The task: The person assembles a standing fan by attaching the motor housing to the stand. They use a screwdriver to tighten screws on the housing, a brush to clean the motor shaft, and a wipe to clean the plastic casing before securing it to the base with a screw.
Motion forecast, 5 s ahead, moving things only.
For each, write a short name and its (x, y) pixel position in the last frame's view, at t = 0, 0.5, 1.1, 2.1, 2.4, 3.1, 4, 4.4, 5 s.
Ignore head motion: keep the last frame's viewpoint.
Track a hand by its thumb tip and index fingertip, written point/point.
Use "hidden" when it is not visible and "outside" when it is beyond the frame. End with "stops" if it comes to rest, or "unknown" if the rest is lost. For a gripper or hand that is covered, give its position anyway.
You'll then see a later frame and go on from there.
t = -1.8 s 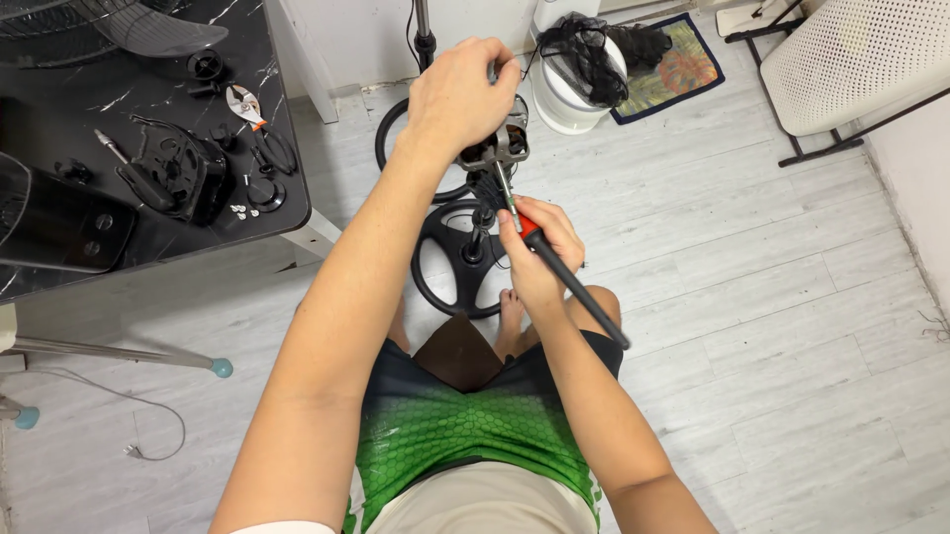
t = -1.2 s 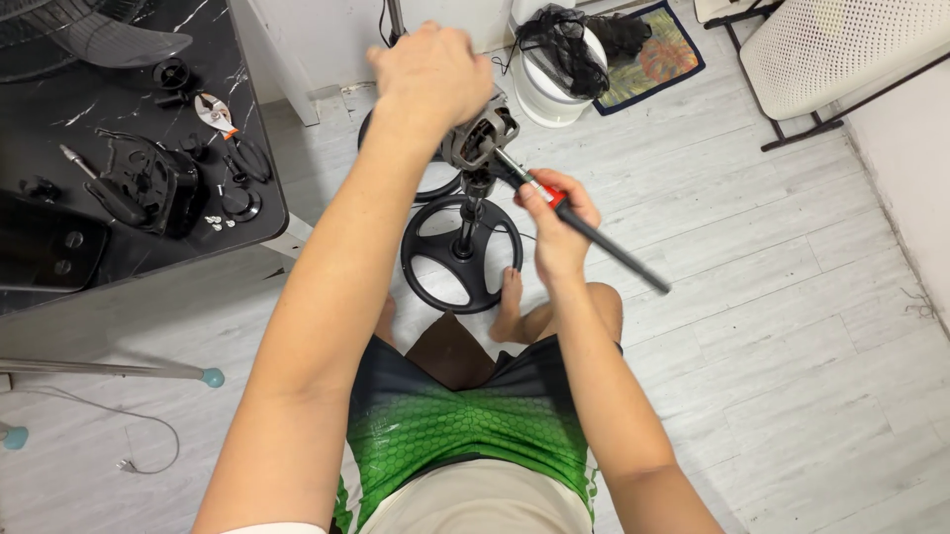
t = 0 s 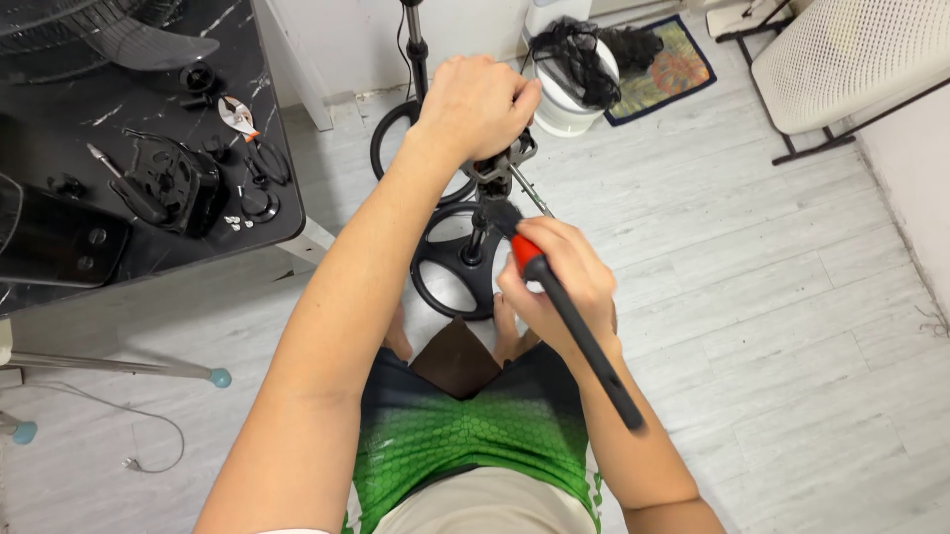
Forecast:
black brush with red collar: (552, 289) (629, 180) (607, 197) (641, 173) (621, 186) (616, 180) (616, 198) (610, 217) (583, 229)
fan stand with exposed silver motor: (497, 151) (494, 158) (496, 156) (497, 158) (495, 158) (493, 158) (481, 130) (459, 151) (465, 146)
left hand: (536, 84)/(511, 115) (534, 89)/(516, 129) (543, 75)/(515, 129) (555, 90)/(518, 136) (560, 95)/(525, 139) (562, 90)/(545, 114) (494, 196)/(476, 205) (498, 189)/(508, 209) (490, 201)/(509, 203)
right hand: (513, 254)/(527, 226) (567, 170)/(583, 145) (528, 201)/(540, 175) (571, 160)/(589, 140) (548, 195)/(558, 172) (547, 170)/(562, 146) (543, 189)/(553, 170) (551, 186)/(567, 167) (529, 200)/(563, 174)

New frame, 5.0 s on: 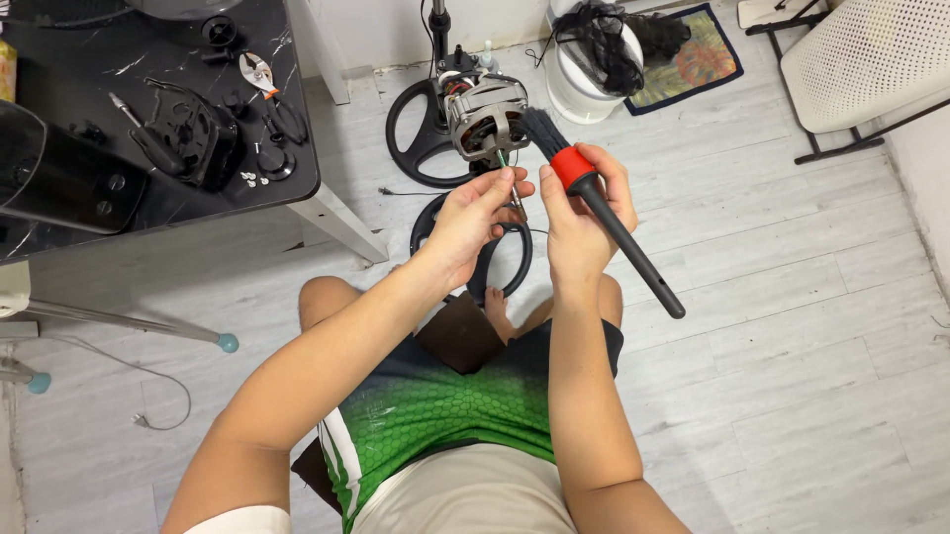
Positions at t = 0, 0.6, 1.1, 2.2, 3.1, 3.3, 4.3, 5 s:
black brush with red collar: (597, 203) (601, 162) (547, 182) (539, 191) (370, 164) (368, 140) (359, 137) (366, 158)
left hand: (506, 173)/(525, 177) (508, 171)/(525, 183) (520, 176)/(525, 183) (445, 167)/(464, 166) (393, 174)/(416, 166) (397, 151)/(417, 143) (399, 128)/(399, 114) (414, 142)/(416, 130)
right hand: (545, 172)/(580, 147) (542, 149)/(565, 121) (505, 170)/(518, 136) (485, 205)/(502, 181) (409, 233)/(419, 185) (421, 212)/(431, 162) (481, 158)/(514, 95) (472, 157)/(501, 94)

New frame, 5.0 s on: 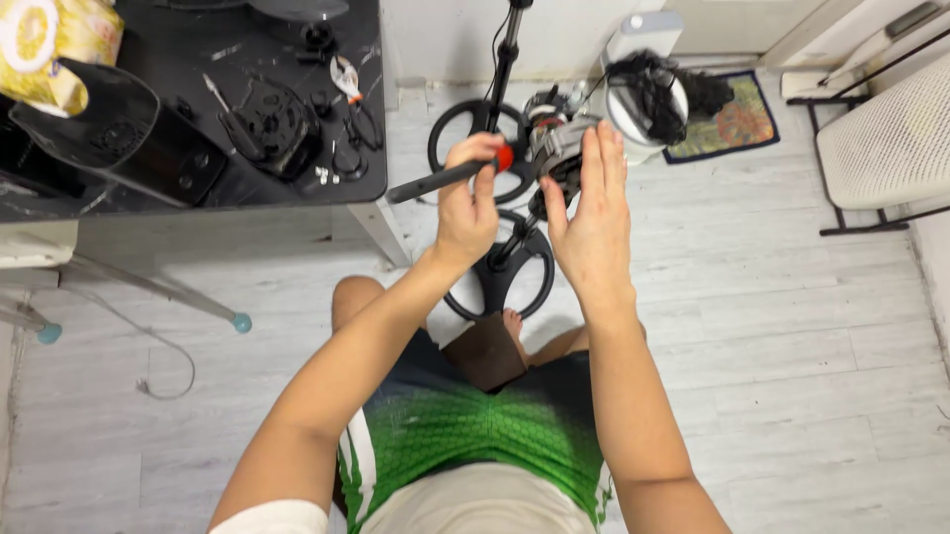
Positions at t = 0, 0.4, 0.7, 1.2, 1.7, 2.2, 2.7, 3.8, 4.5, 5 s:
black brush with red collar: (463, 171) (448, 144) (384, 142) (279, 80) (252, 49) (229, 41) (233, 57) (213, 33) stops
fan stand with exposed silver motor: (563, 148) (583, 147) stops
left hand: (501, 160)/(504, 149) (465, 155)/(473, 149) (396, 141)/(415, 133) (296, 121)/(274, 76) (272, 96)/(261, 49) (260, 75)/(244, 67) (255, 83)/(236, 71) (232, 103)/(210, 69) (43, 26)/(28, 11) (90, 63)/(94, 64)
right hand: (549, 182)/(591, 128) (496, 201)/(506, 161) (433, 196)/(445, 153) (338, 114)/(346, 91) (306, 71)/(304, 44) (287, 63)/(285, 40) (292, 61)/(287, 48) (246, 104)/(224, 74) (119, 44)/(103, 25) (135, 79)/(119, 73)

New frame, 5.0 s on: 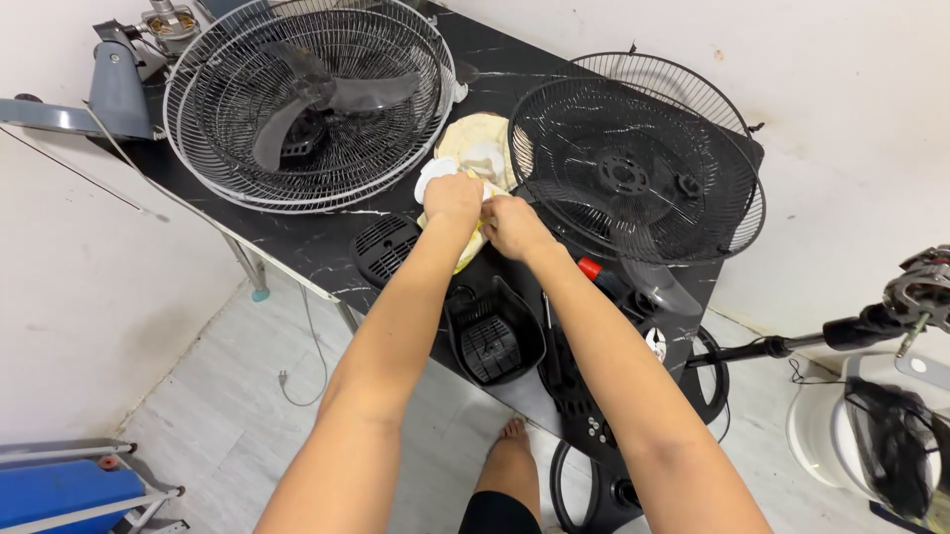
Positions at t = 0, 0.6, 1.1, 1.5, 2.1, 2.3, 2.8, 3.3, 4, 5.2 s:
black plastic motor casing: (494, 332) (494, 332) (494, 332) (494, 332) (511, 377) (522, 364) (589, 442) (598, 439) (554, 427) (576, 420)
white wet wipe: hidden (480, 188) (497, 197) (529, 236) (559, 349) (525, 406) (559, 441) (563, 441) (547, 465) (579, 520)
left hand: (467, 199)/(467, 197) (476, 205)/(458, 193) (485, 176)/(475, 165) (503, 382)/(415, 283) (528, 401)/(459, 335) (539, 401)/(467, 329) (565, 435)/(524, 419) (547, 451)/(510, 402) (496, 419)/(560, 394) (515, 429)/(565, 398)
right hand: (488, 229)/(480, 218) (483, 232)/(481, 208) (493, 209)/(503, 203) (527, 247)/(548, 268) (556, 361)/(582, 391) (538, 421)/(562, 446) (553, 457)/(572, 436) (542, 465)/(547, 459) (504, 527)/(563, 443) (600, 496)/(587, 482)

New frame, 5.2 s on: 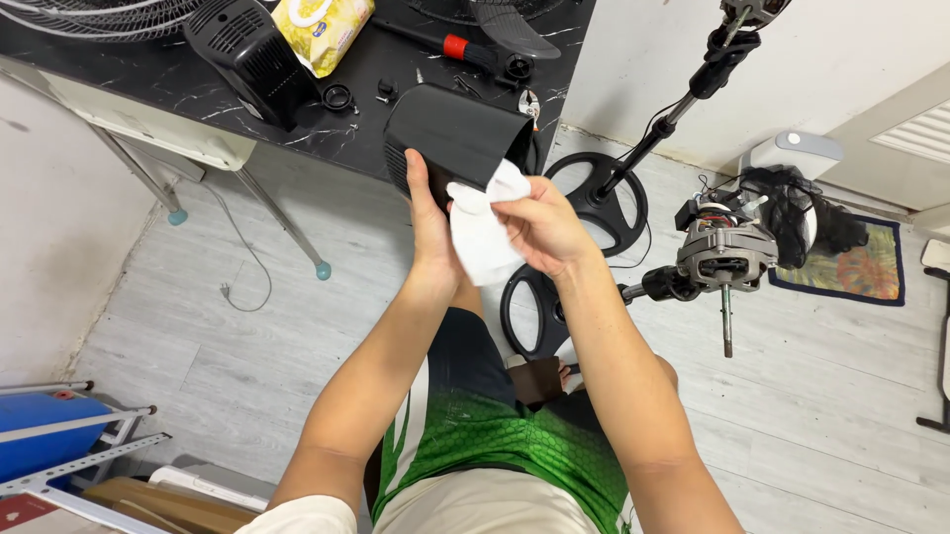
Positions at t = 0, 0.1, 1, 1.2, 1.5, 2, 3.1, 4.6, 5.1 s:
black plastic motor casing: (459, 138) (460, 145) (484, 155) (458, 150) (464, 148) (475, 156) (503, 124) (514, 170) (511, 162)
white wet wipe: (485, 227) (488, 219) (485, 206) (484, 204) (489, 202) (489, 201) hidden hidden hidden
left hand: (406, 160)/(457, 146) (403, 161)/(463, 147) (407, 158)/(482, 146) (379, 151)/(448, 133) (388, 146)/(447, 128) (399, 134)/(459, 126) (426, 162)/(481, 143) (490, 180)/(502, 171) (480, 189)/(507, 167)
right hand: (497, 201)/(483, 193) (499, 192)/(488, 185) (464, 209)/(450, 190) (470, 234)/(466, 235) (493, 256)/(471, 241) (496, 254)/(472, 213) (489, 197)/(492, 182) (478, 267)/(467, 229) (521, 217)/(508, 172)

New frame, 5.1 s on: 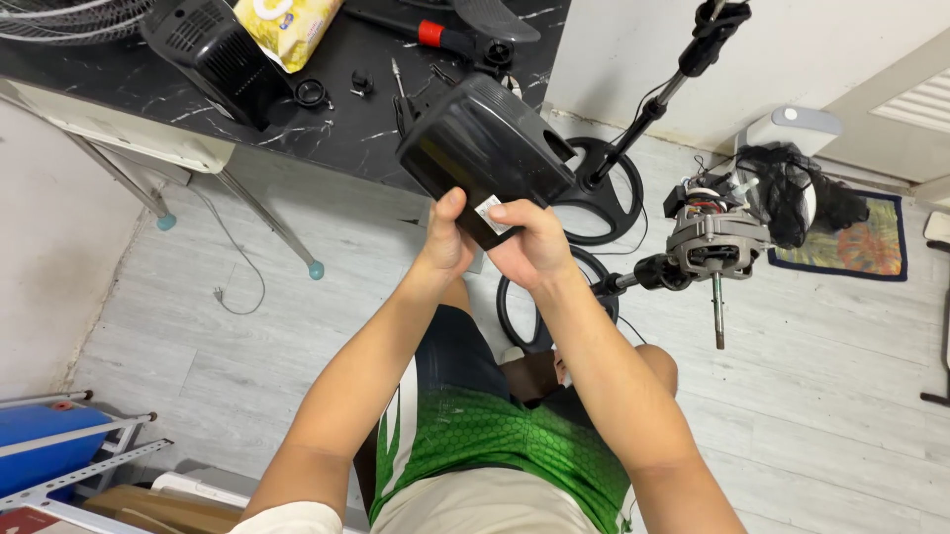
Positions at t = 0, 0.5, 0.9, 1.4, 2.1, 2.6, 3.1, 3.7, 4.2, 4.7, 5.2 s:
black plastic motor casing: (484, 156) (472, 147) (495, 180) (488, 176) (448, 166) (474, 190) (467, 192) (459, 174) (458, 195) (470, 194) (469, 196)
white wet wipe: hidden (492, 175) (491, 198) (490, 231) (521, 137) hidden hidden (532, 184) (540, 146) (526, 173) (510, 174)
left hand: (454, 187)/(483, 161) (406, 135)/(460, 139) (436, 166)/(456, 147) (429, 167)/(449, 146) (367, 164)/(431, 147) (394, 181)/(465, 177) (409, 222)/(421, 173) (422, 196)/(397, 142) (478, 247)/(419, 151) (503, 263)/(437, 181) (510, 269)/(449, 202)
right hand: (497, 214)/(480, 167) (488, 206)/(483, 194) (513, 241)/(476, 187) (505, 233)/(485, 172) (576, 141)/(572, 130) (452, 238)/(449, 220) (550, 182)/(483, 178) (485, 187)/(503, 186) (486, 197)/(478, 161) (481, 224)/(468, 189) (476, 220)/(461, 161)

